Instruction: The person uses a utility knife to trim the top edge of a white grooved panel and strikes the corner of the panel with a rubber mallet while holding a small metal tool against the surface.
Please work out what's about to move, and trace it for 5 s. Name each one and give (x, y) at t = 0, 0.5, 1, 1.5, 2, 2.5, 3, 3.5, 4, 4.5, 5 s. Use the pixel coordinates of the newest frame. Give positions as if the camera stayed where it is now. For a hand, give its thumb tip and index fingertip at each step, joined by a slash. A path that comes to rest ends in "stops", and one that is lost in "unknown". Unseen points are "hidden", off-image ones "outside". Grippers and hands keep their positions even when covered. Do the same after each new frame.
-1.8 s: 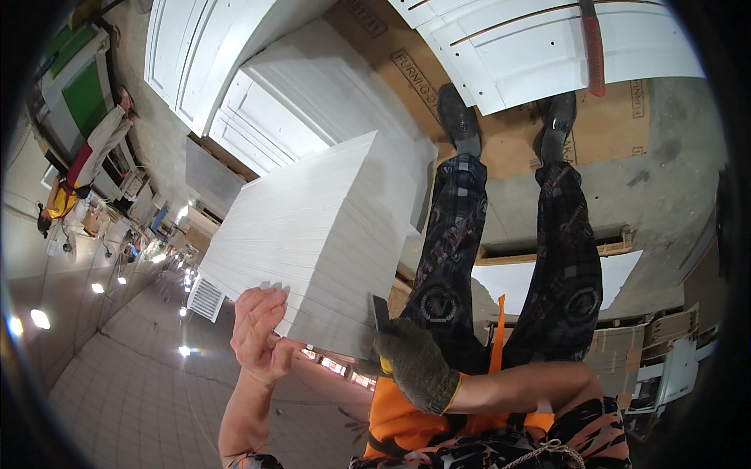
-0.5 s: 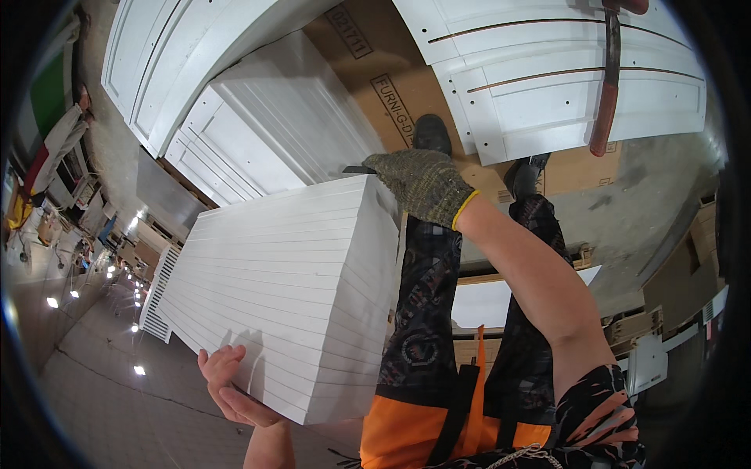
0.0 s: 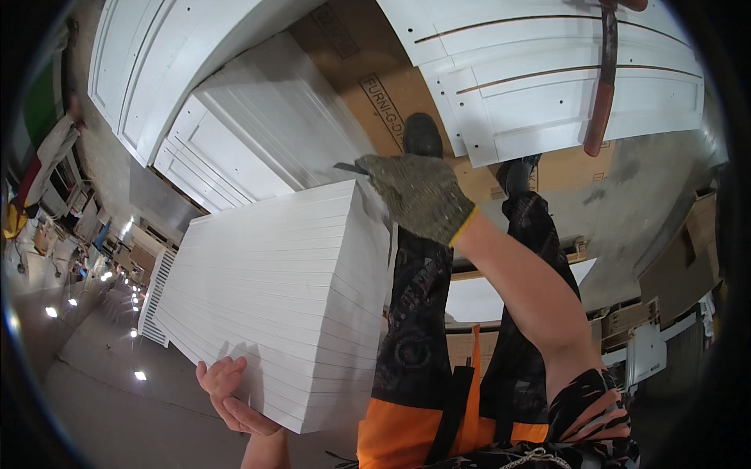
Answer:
utility knife with yellow handle: (357, 169) (342, 182) (334, 244) (495, 79) (507, 78) stops
red rubber mallet: (609, 41) (609, 41) (609, 41) (609, 41) (609, 39) (476, 244) (400, 258) (389, 249) (418, 233) (388, 218) (399, 197)
left hand: (232, 400)/(238, 377) (231, 401)/(240, 378) (234, 401)/(239, 379) (228, 395)/(233, 369) (258, 384)/(221, 367) (229, 389)/(237, 365) (227, 392)/(234, 368) (228, 394)/(234, 369) (231, 393)/(236, 368) (227, 396)/(231, 369) (253, 398)/(231, 386)
right hand: (372, 189)/(359, 168) (352, 237)/(342, 214) (340, 296)/(323, 263) (495, 107)/(502, 79) (584, 52)/(620, 48) (456, 308)/(466, 261) (398, 313)/(408, 271) (393, 298)/(404, 262) (398, 291)/(409, 257) (386, 271)/(396, 238) (389, 250)/(399, 221)

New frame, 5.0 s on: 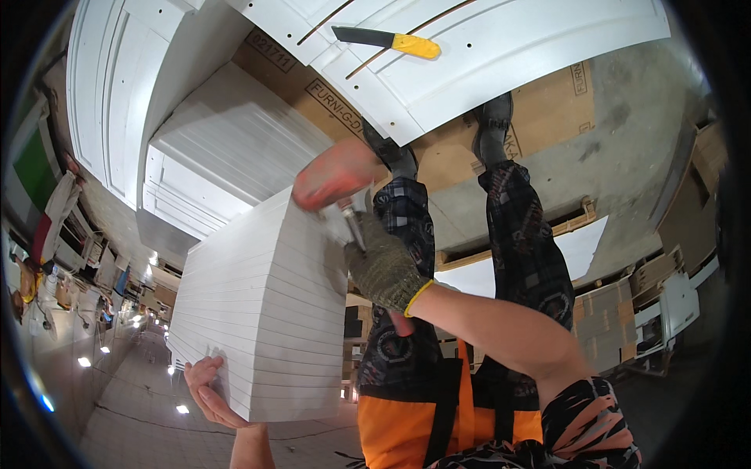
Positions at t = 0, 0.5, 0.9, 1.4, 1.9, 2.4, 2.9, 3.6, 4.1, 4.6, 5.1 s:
red rubber mallet: (341, 192) (350, 179) (338, 193) (278, 177) (244, 198) (250, 144) (248, 161) (260, 152) (359, 171) (346, 194) (347, 257)
left hand: (229, 395)/(202, 382) (225, 396)/(201, 379) (240, 388)/(201, 385) (223, 395)/(206, 372) (210, 393)/(216, 371) (213, 393)/(218, 370) (210, 393)/(216, 370) (211, 393)/(217, 370) (219, 394)/(210, 368) (228, 384)/(188, 370) (251, 378)/(199, 378)
right hand: (349, 246)/(357, 216) (348, 237)/(358, 208) (353, 246)/(359, 219) (330, 226)/(319, 195) (264, 179)/(258, 162) (277, 178)/(271, 165) (280, 181)/(275, 170) (300, 176)/(272, 160) (348, 241)/(359, 179) (353, 248)/(364, 192) (365, 310)/(364, 253)

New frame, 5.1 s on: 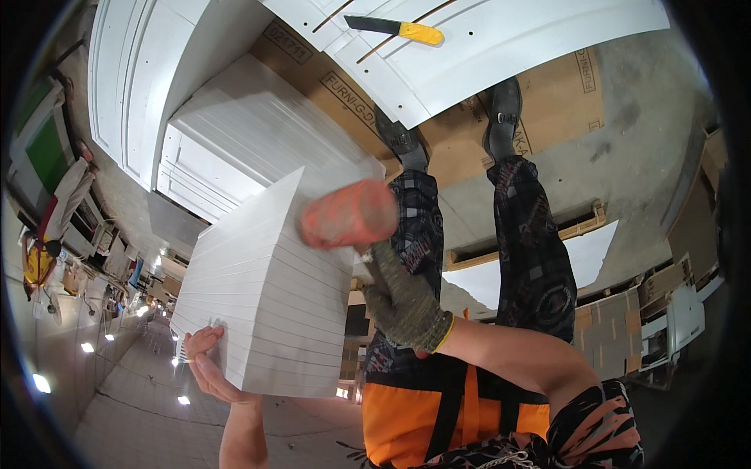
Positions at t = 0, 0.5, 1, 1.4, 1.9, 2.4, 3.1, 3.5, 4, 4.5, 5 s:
red rubber mallet: (356, 232) (356, 245) (352, 228) (337, 245) (351, 229) (365, 268) (337, 354) (355, 339) (343, 385) (344, 387) (349, 376)
left hand: (250, 350)/(197, 344) (246, 352)/(196, 347) (246, 353)/(197, 354) (246, 353)/(199, 353) (252, 352)/(201, 354) (219, 358)/(213, 338) (209, 356)/(218, 336) (228, 357)/(204, 345) (219, 360)/(212, 340) (214, 361)/(218, 337) (225, 359)/(207, 345)
right hand: (371, 290)/(373, 232) (363, 306)/(367, 249) (359, 295)/(365, 239) (358, 303)/(365, 243) (363, 292)/(370, 234) (378, 325)/(372, 283) (369, 390)/(363, 375) (372, 381)/(366, 355) (376, 408)/(367, 391) (374, 414)/(362, 398) (376, 404)/(367, 388)

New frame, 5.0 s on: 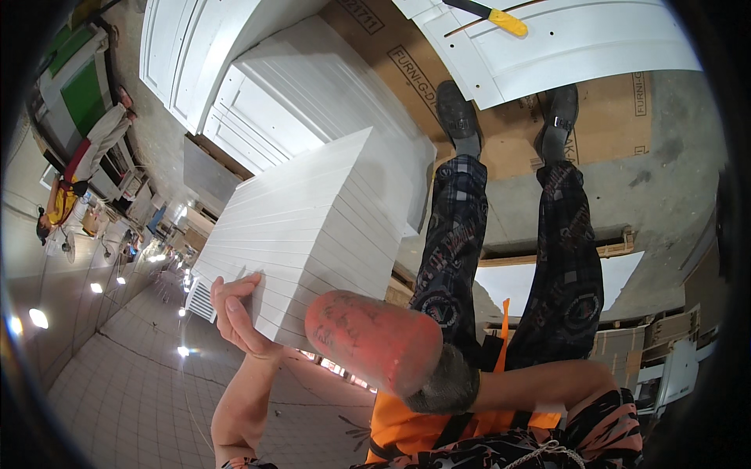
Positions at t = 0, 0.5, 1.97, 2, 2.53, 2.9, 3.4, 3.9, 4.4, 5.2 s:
utility knife with yellow handle: (487, 13) (487, 13) (487, 13) (487, 13) (487, 13) (487, 13) (489, 9) (372, 129) (278, 350) (309, 271)
red rubber mallet: (378, 347) (365, 368) (257, 222) (264, 225) hidden outside stops
left hand: (254, 310)/(239, 291) (253, 309)/(243, 287) (241, 303)/(255, 288) (244, 302)/(254, 287) (240, 302)/(257, 289) (235, 306)/(251, 288) (274, 303)/(229, 284) (240, 311)/(254, 296) stops
right hand: (395, 381)/(392, 363) (393, 394)/(392, 375) (382, 254)/(336, 212) (384, 253)/(339, 210) (637, 61)/(657, 30) (525, 46)/(534, 8) (513, 35)/(503, 5) (394, 142)/(390, 127) (358, 203)/(351, 177) (350, 355)/(333, 330)

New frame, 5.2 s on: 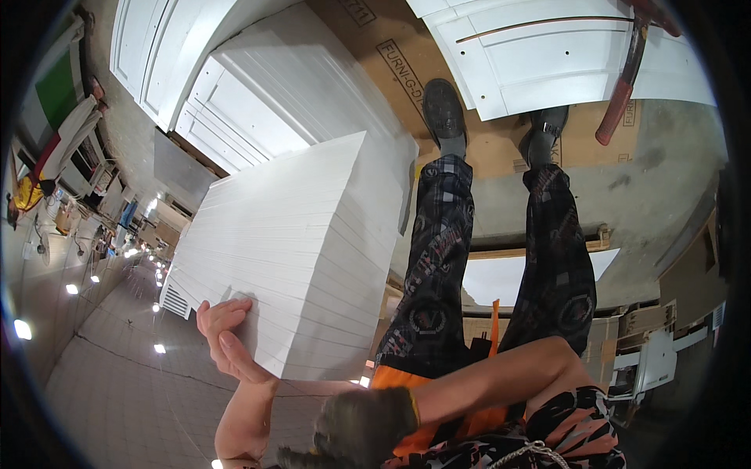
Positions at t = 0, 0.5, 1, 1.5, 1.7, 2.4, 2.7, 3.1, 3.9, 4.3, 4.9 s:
utility knife with yellow handle: (298, 291) (308, 249) (336, 211) (372, 164) (387, 140) (350, 148) (304, 273) (346, 146) (336, 124) (322, 170) (331, 154)
left hand: (229, 337)/(242, 318) (228, 337)/(242, 317) (229, 334)/(243, 314) (230, 338)/(237, 319) (232, 343)/(238, 320) (231, 342)/(241, 324) (229, 339)/(242, 325) (233, 339)/(247, 326) (234, 347)/(246, 338) stops
right hand: (342, 368)/(323, 344) (337, 340)/(320, 313) (338, 333)/(322, 309) (368, 215)/(365, 184) (385, 161)/(391, 133) (367, 192)/(350, 164) (357, 198)/(346, 175) (364, 166)/(358, 153) (369, 141)/(352, 131) (363, 160)/(348, 148) (365, 156)/(349, 142)

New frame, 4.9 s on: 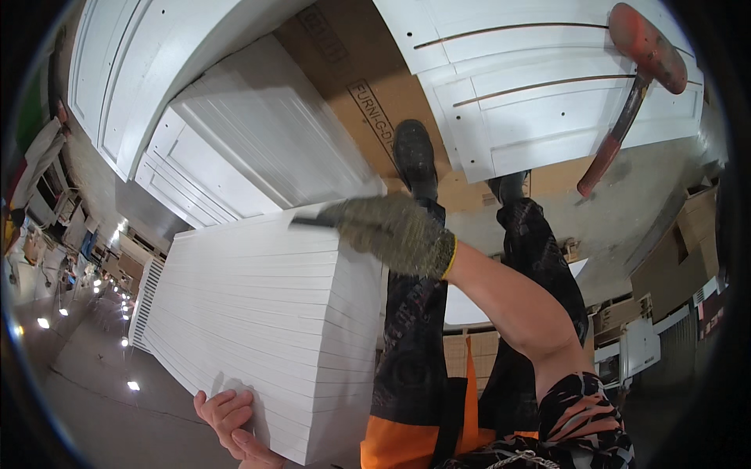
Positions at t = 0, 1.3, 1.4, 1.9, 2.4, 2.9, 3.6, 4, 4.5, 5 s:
utility knife with yellow handle: (315, 223) (374, 182) (333, 228) (349, 211) (364, 195) (315, 292) (325, 236) (376, 154) (346, 177) (346, 179)
left hand: (234, 431)/(245, 416) (238, 427)/(248, 415) (235, 430)/(244, 419) (243, 422)/(253, 410) (239, 423)/(248, 411) (235, 430)/(245, 417) (232, 432)/(241, 414) (221, 430)/(218, 395) (230, 425)/(239, 411) (226, 425)/(236, 407)
right hand: (350, 220)/(331, 204) (376, 250)/(357, 219) (362, 300)/(336, 266) (359, 417)/(327, 396) (366, 295)/(355, 276) (352, 275)/(332, 250) (364, 220)/(349, 204) (369, 191)/(353, 166) (364, 189)/(357, 175) (358, 204)/(354, 191)

